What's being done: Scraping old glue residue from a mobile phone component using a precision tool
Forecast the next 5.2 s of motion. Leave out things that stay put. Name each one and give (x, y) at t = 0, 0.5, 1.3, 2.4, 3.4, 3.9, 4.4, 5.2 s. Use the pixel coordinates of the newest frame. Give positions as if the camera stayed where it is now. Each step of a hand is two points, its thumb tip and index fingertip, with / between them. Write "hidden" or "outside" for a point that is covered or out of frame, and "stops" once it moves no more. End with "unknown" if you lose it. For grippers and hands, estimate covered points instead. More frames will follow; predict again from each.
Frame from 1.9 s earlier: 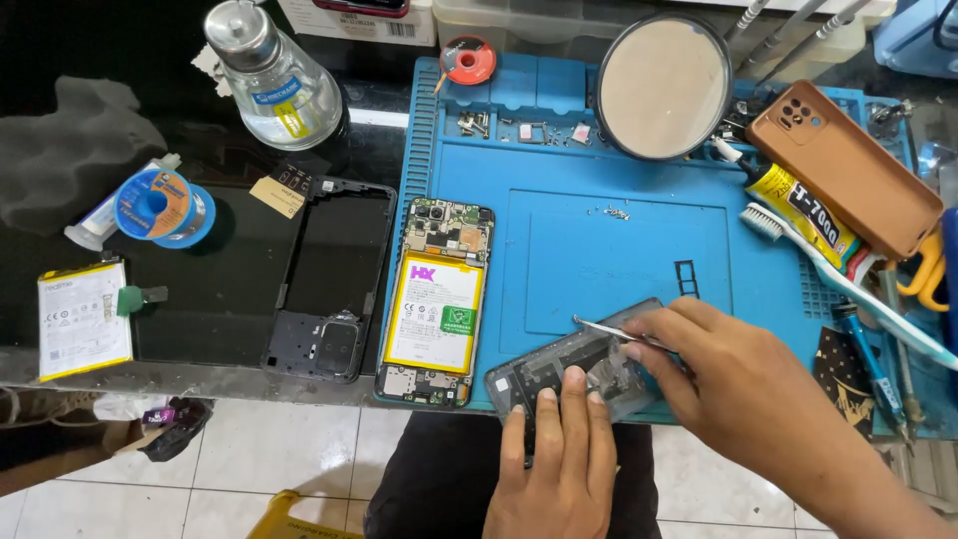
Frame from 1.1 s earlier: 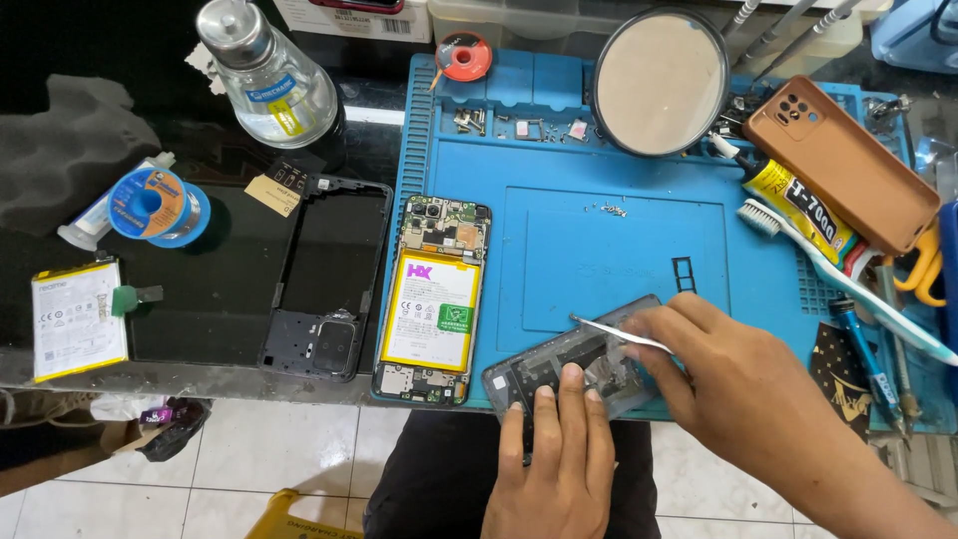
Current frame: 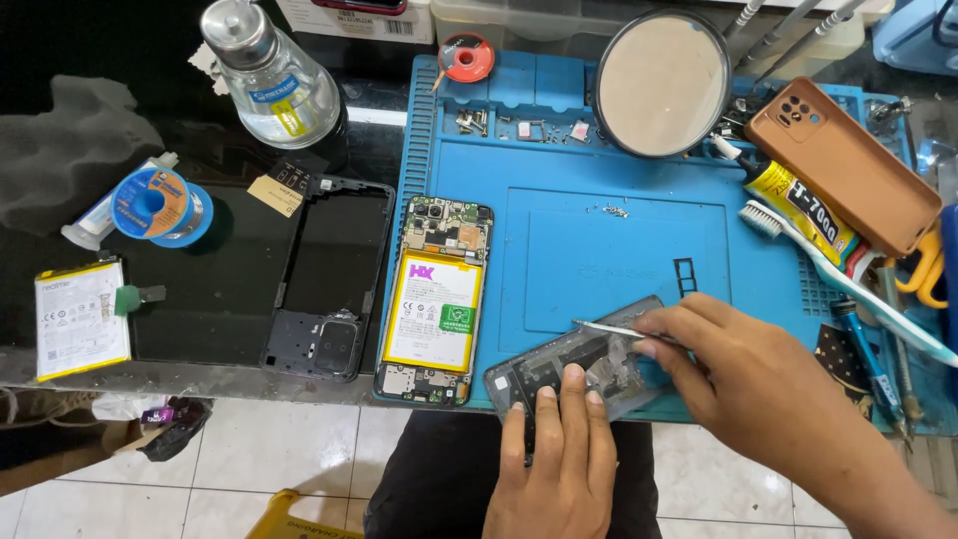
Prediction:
metal tweezers: (636, 334) (634, 336) (624, 328) (637, 337) (649, 316) (660, 313) (661, 316) (613, 372)
left hand: (601, 439)/(596, 397) (600, 439)/(595, 398) (605, 438)/(595, 397) (615, 440)/(595, 397) (620, 422)/(594, 380) unknown
right hand: (650, 353)/(644, 334) (652, 353)/(645, 333) (647, 345)/(641, 329) (649, 358)/(642, 333) (661, 333)/(650, 307) (655, 324)/(649, 300) (657, 328)/(649, 299) (635, 416)/(645, 392)

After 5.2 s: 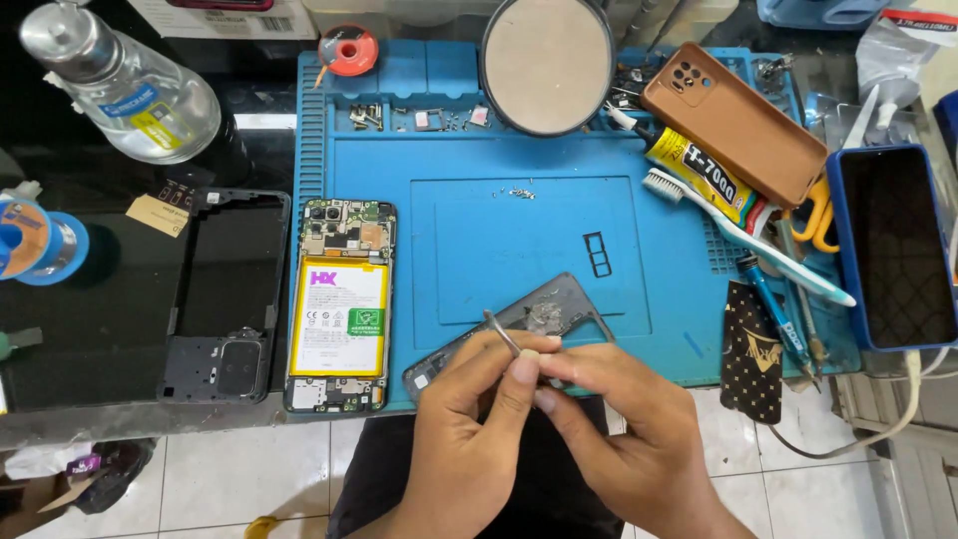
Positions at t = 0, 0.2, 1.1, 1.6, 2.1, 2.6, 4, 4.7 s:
metal tweezers: (518, 349) (533, 358) (579, 404) (611, 414) (608, 404) stops
gray-handled precision knife: (801, 299) (801, 299) (842, 316) (764, 438) (709, 473) (698, 466) (702, 471) (692, 461)
left hand: (530, 359)/(561, 355) (543, 379)/(569, 389) (584, 419)/(591, 394) (612, 424)/(610, 404) (609, 416)/(610, 402) (607, 415)/(614, 408) stops
right hand: (546, 390)/(550, 365) (664, 341)/(669, 319) (884, 345)/(887, 326) (710, 408)/(741, 422) (659, 447)/(679, 447) (646, 433)/(674, 451) (653, 446)/(675, 443) (643, 425)/(666, 433)

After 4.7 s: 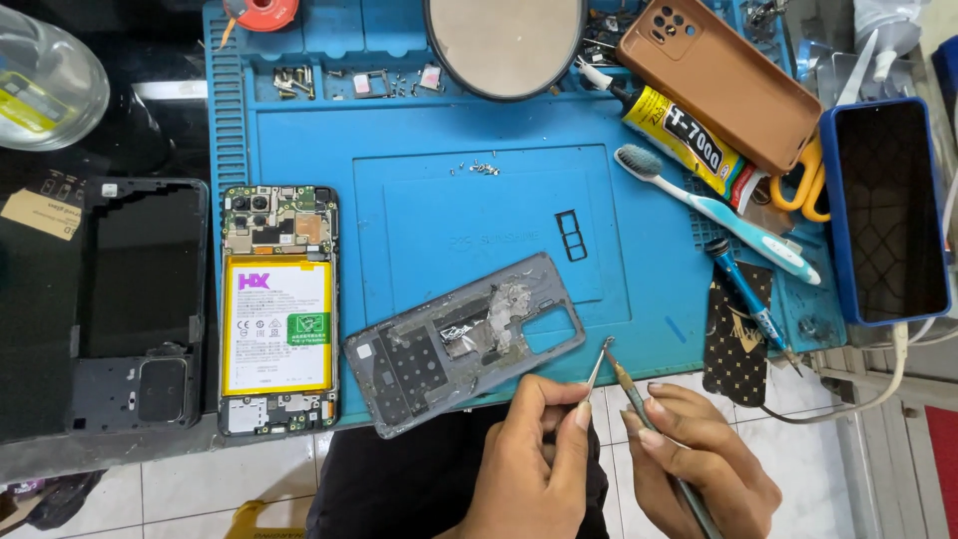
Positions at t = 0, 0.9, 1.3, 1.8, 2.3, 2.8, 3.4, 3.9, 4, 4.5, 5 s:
metal tweezers: (585, 394) (584, 399) (583, 400) (581, 406) (584, 401) (582, 404) (583, 405) (583, 411) (577, 419) (583, 407) (575, 423)
gray-handled precision knife: (674, 470) (685, 475) (674, 476) (680, 447) (686, 471) (667, 454) (685, 435) (693, 459) (691, 462) (671, 454) (685, 428)
left hand: (584, 407)/(591, 403) (580, 406)/(590, 398) (576, 415)/(586, 404) (597, 416)/(589, 400) (583, 419)/(585, 400) (583, 415)/(588, 404) (580, 417)/(585, 404) (583, 425)/(585, 405) (596, 433)/(584, 407) (585, 422)/(586, 405) (565, 446)/(570, 428)
right hand: (622, 426)/(646, 436) (634, 442)/(662, 453) (621, 433)/(644, 449) (627, 412)/(657, 430) (636, 428)/(658, 449) (613, 407)/(644, 433) (635, 394)/(659, 413) (641, 427)/(674, 445) (639, 428)/(672, 448) (622, 412)/(652, 435) (639, 384)/(670, 417)

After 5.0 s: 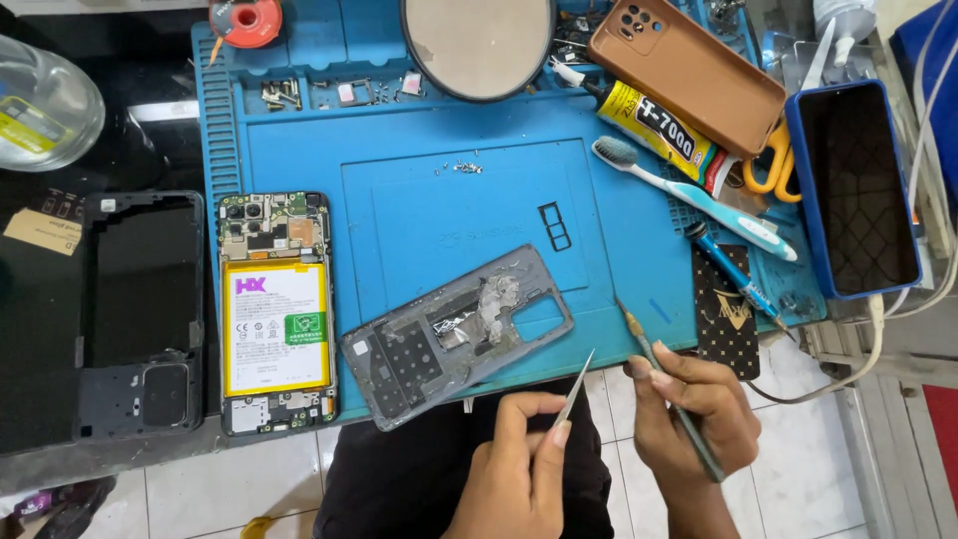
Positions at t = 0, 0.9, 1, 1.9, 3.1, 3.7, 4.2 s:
gray phone back cover: (458, 337) (458, 337) (458, 337) (458, 337) (468, 362) (490, 382) (472, 343)
metal tweezers: (569, 404) (559, 409) (554, 408) (683, 355) (712, 374) (659, 397) (672, 390)
gray-handled precision knife: (674, 401) (868, 419) (816, 252) (665, 244) stops
left hand: (560, 426)/(565, 410) (550, 438)/(556, 413) (544, 439)/(550, 412) (474, 424)/(426, 352) (461, 446)/(444, 394) (432, 357)/(367, 282) (465, 350)/(459, 311)
right hand: (629, 363)/(660, 392) (911, 363)/(875, 402) (745, 272)/(739, 248) (672, 358)/(630, 343) (686, 385)/(691, 288) (615, 347)/(608, 314) (645, 346)/(638, 303)

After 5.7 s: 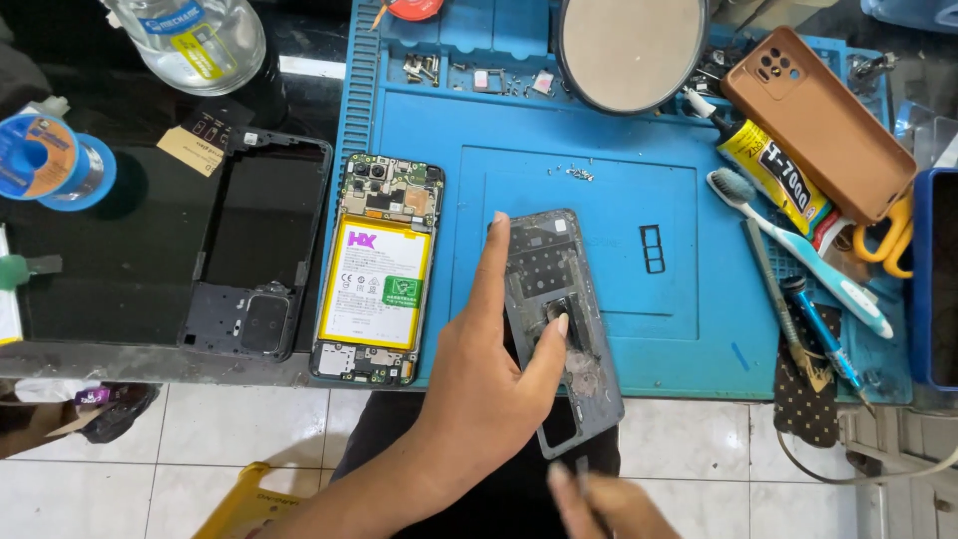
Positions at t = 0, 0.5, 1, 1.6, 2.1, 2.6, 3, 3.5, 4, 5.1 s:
gray phone back cover: (557, 329) (553, 322) (545, 326) (545, 314) (555, 307) (545, 307) (539, 308) (539, 302) (535, 296) (541, 307)
metal tweezers: (593, 509) (624, 458) (666, 389) (642, 358) (600, 334) (589, 331) (580, 325) (573, 315) (578, 317) (585, 359)
left hand: (556, 324)/(498, 215) (552, 316)/(481, 202) (545, 315)/(476, 213) (546, 313)/(553, 260) (574, 320)/(591, 299) (564, 320)/(586, 310) (559, 314)/(579, 303) (557, 310)/(575, 298) (547, 304)/(570, 293) (566, 319)/(572, 306)
right hand: (542, 499)/(574, 511) (596, 526)/(590, 485) (653, 392)/(647, 352) (650, 373)/(623, 335) (608, 351)/(599, 321) (598, 351)/(593, 326) (591, 351)/(589, 323) (577, 344)/(587, 333) (588, 332)/(589, 312) (604, 380)/(580, 346)

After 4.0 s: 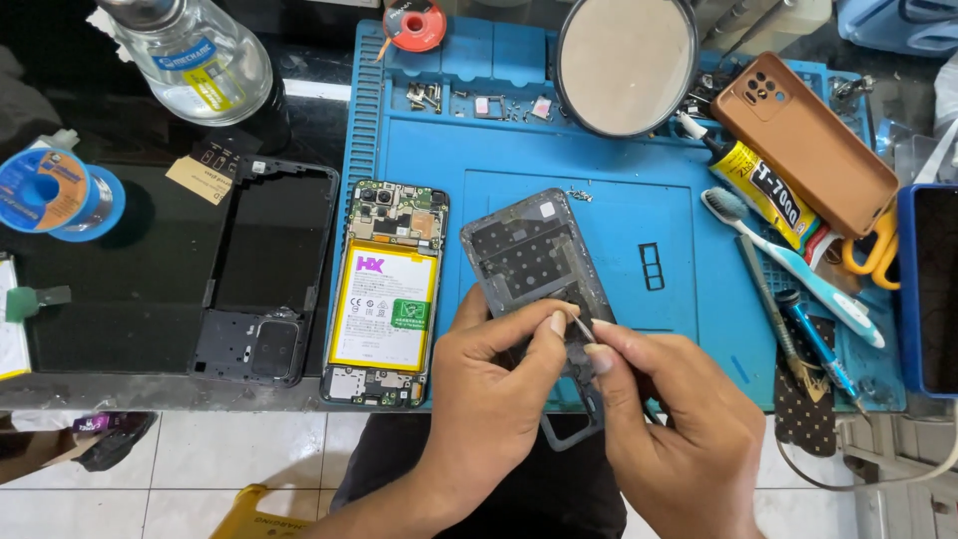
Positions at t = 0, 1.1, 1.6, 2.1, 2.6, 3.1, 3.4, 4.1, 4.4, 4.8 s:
gray phone back cover: (545, 314) (551, 326) (549, 328) (544, 317) (545, 312) (542, 310) (545, 307) (562, 354) stops
metal tweezers: (588, 335) (595, 376) (586, 364) (580, 347) (575, 336) (576, 344) (651, 367) (666, 388) (642, 395) (642, 377)
left hand: (558, 323)/(579, 311) (577, 338)/(582, 324) (572, 337)/(584, 321) (559, 334)/(576, 313) (553, 323)/(570, 304) (545, 313)/(568, 310) (541, 313)/(561, 309) (571, 335)/(496, 224) (570, 331)/(503, 224) (572, 334)/(508, 226)
right hand: (598, 349)/(599, 330) (614, 396)/(590, 363) (609, 392)/(590, 360) (601, 370)/(591, 347) (604, 366)/(594, 343) (607, 375)/(598, 355) (663, 398)/(667, 360) (664, 389)/(659, 371) (650, 409)/(648, 394) (660, 400)/(654, 388)

